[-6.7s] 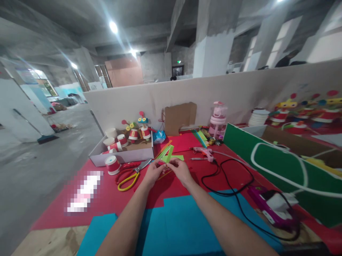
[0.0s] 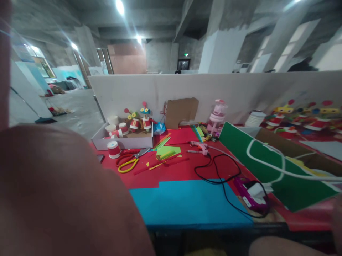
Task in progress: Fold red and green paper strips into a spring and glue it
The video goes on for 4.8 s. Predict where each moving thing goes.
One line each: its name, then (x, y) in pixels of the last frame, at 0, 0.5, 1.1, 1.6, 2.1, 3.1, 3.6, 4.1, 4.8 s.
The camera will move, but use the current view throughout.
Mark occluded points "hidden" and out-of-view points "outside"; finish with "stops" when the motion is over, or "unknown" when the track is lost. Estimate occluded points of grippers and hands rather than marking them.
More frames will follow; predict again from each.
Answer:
red and green paper strips: (167, 156) (167, 156) (167, 156) (165, 156) (161, 152) (165, 147) (169, 147) stops

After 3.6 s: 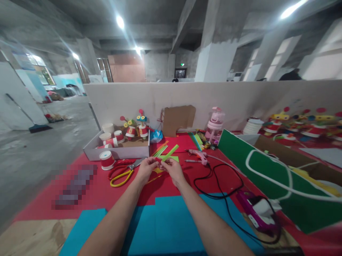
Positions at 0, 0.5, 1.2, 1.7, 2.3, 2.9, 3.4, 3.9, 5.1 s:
red and green paper strips: (166, 156) (165, 158) (167, 158) (165, 158) (161, 164) (156, 165) (157, 159) stops

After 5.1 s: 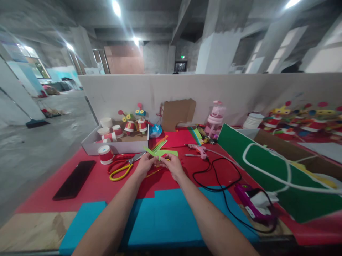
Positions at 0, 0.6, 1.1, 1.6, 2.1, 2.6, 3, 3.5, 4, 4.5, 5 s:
red and green paper strips: (156, 156) (157, 152) (158, 151) (158, 152) (159, 151) (159, 152) (165, 153) (165, 155) (161, 159) (156, 163) (158, 156)

